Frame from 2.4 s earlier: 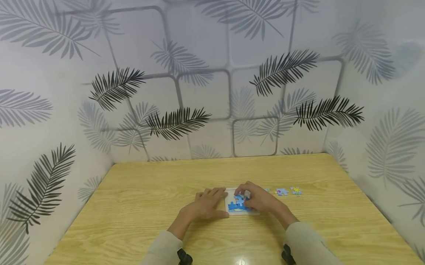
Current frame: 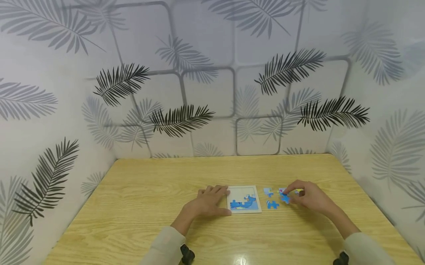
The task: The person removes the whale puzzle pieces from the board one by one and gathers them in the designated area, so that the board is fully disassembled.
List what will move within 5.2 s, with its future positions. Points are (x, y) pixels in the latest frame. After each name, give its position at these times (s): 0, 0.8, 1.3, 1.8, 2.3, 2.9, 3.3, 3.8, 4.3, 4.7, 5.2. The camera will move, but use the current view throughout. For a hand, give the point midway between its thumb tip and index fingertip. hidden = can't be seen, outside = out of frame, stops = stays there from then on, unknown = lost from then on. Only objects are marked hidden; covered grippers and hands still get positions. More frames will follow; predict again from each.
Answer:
blue whale-tail puzzle piece: (250, 199) (250, 199) (250, 199) (250, 199) (250, 198) (251, 197) (251, 197) (260, 195) (278, 195) (292, 196) (301, 201)
right hand: (281, 192) (283, 199) (273, 188) (258, 190) (249, 192) (248, 192) (249, 192) (257, 190) (274, 189) (286, 191) (296, 196)

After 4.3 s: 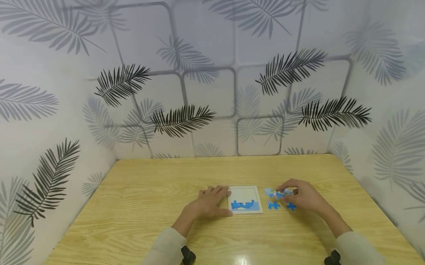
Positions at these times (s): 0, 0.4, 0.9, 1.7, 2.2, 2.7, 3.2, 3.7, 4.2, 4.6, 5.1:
blue whale-tail puzzle piece: (280, 195) (294, 197) (303, 202) (306, 204) stops
right hand: (275, 190) (288, 191) (297, 196) (283, 188) (255, 190) (243, 196) (234, 200) (234, 201) (234, 201) (235, 200) (237, 196)

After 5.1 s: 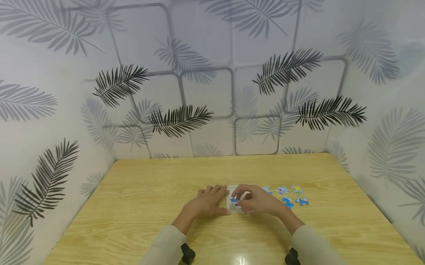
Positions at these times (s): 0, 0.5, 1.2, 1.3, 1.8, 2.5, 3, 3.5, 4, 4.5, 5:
blue corner puzzle piece: (234, 201) (257, 200) (273, 216) stops
blue and white whale-belly puzzle piece: (243, 205) (243, 205) (243, 205) (243, 205) (243, 205) (243, 205) (242, 205) (243, 205) (242, 205) (251, 205) (278, 207)
right hand: (235, 195) (257, 196) (272, 209) (272, 210) (271, 213) (247, 196) (241, 198) (241, 199) (240, 200) (249, 199) (273, 201)

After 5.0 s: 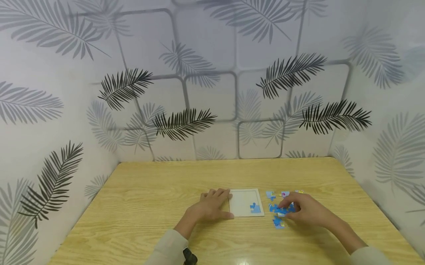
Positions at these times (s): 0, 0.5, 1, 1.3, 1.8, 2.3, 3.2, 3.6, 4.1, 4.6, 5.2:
blue and white whale-belly puzzle piece: (282, 211) (295, 220) stops
light blue corner puzzle piece: (256, 209) (256, 209) (256, 209) (256, 209) (256, 209) (255, 208) (255, 208) (262, 207) (279, 203) (300, 207) (314, 221)
right hand: (277, 205) (289, 212) (291, 214) (289, 210) (262, 201) (249, 204) (251, 203) (258, 202) (273, 198) (291, 200) (305, 214)

